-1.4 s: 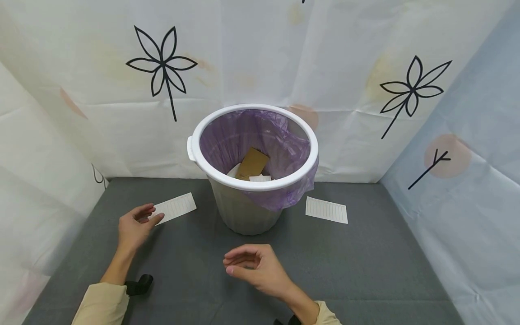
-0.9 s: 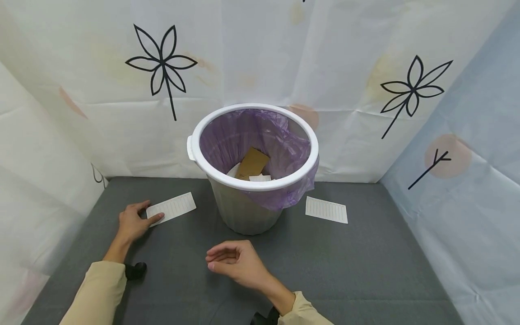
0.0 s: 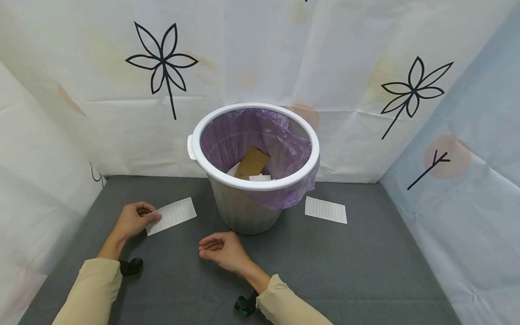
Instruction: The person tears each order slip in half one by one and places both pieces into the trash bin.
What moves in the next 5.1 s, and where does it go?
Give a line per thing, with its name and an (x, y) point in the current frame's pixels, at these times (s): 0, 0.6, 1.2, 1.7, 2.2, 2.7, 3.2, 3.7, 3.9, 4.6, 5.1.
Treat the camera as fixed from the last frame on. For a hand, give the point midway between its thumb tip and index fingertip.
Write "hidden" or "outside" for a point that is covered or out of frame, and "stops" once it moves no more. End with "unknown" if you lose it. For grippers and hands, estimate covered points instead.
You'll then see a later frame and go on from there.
white lined order slip: (171, 216) (174, 229) (193, 247) (205, 247) (218, 246) (234, 245) (248, 246) (262, 237) (264, 235) (267, 231) (267, 231)
left hand: (155, 216) (161, 223) (181, 236) (194, 240) (214, 236) (231, 235) (245, 235) (258, 225) (257, 221) (263, 219) (264, 215)
right hand: (197, 251) (197, 239) (198, 239) (210, 236) (225, 234) (240, 236) (255, 237) (269, 228) (271, 225) (271, 220) (271, 217)

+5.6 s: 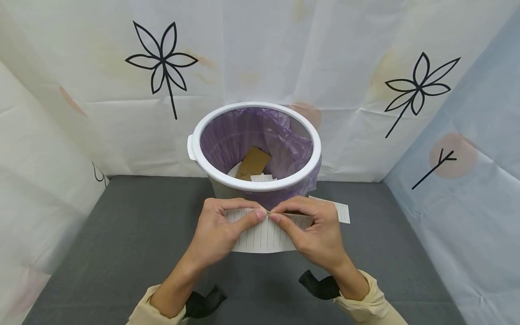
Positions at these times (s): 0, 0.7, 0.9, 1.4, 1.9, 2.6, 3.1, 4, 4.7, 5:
white lined order slip: (266, 234) (265, 232) (265, 230) (258, 222) (241, 213) (226, 178) (225, 143) (235, 97) (236, 100) (237, 163)
half of a lined order slip: hidden hidden hidden hidden (292, 214) (307, 183) (313, 139) (287, 93) (277, 102) (259, 167)
left hand: (264, 214) (264, 210) (264, 207) (257, 198) (244, 186) (231, 152) (232, 112) (242, 70) (244, 78) (246, 80)
right hand: (270, 218) (271, 213) (273, 210) (281, 209) (292, 207) (313, 166) (315, 113) (281, 67) (270, 80) (268, 82)

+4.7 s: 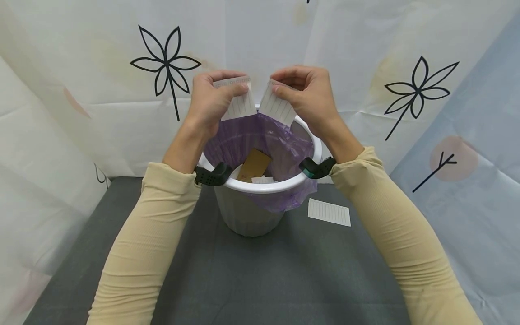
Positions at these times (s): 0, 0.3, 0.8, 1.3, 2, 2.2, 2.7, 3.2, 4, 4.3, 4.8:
white lined order slip: (238, 102) (238, 163) hidden hidden hidden hidden hidden hidden hidden hidden hidden
half of a lined order slip: (278, 105) (260, 168) hidden hidden hidden hidden hidden hidden hidden hidden hidden
left hand: (246, 81) (248, 83) (247, 87) (244, 108) (260, 152) (271, 166) (312, 209) (331, 235) (324, 235) (320, 229) (313, 221)
right hand: (271, 83) (269, 85) (278, 91) (295, 109) (317, 144) (321, 154) (333, 175) (341, 195) (345, 204) (343, 207) (336, 211)

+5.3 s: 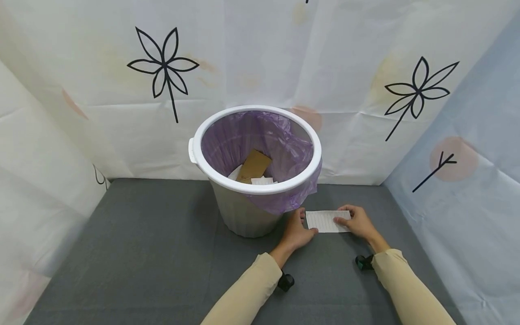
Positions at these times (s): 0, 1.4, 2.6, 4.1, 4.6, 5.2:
white lined order slip: (327, 221) (332, 239) (308, 251) (273, 245) (277, 240) (278, 241)
left hand: (310, 220) (324, 226) (299, 234) (267, 228) stops
right hand: (335, 218) (330, 226) (307, 235) (275, 228) stops

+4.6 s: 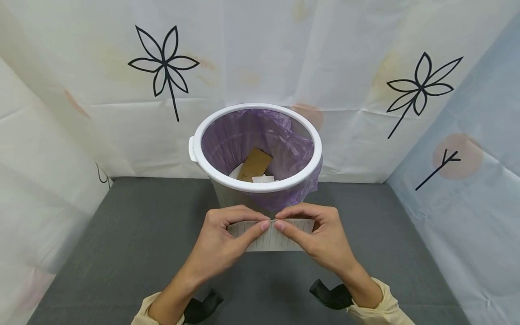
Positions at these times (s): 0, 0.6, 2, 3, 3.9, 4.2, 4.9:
white lined order slip: (272, 237) (273, 237) (269, 233) (268, 224) (246, 222) (242, 223) (225, 213)
half of a lined order slip: hidden hidden hidden hidden (297, 228) (301, 222) (312, 211)
left hand: (268, 226) (270, 225) (263, 213) (253, 205) (244, 201) (242, 201) (226, 190)
right hand: (275, 223) (275, 226) (285, 217) (294, 208) (300, 204) (304, 203) (313, 195)

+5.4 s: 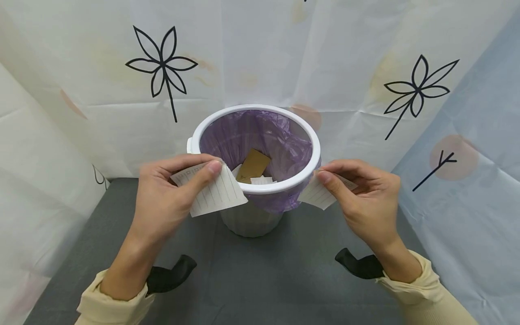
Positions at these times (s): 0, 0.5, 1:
white lined order slip: (216, 190) (215, 156) (212, 116)
half of a lined order slip: (320, 190) (325, 166) (326, 121)
left hand: (218, 165) (217, 128) (218, 83)
right hand: (320, 174) (326, 142) (328, 89)

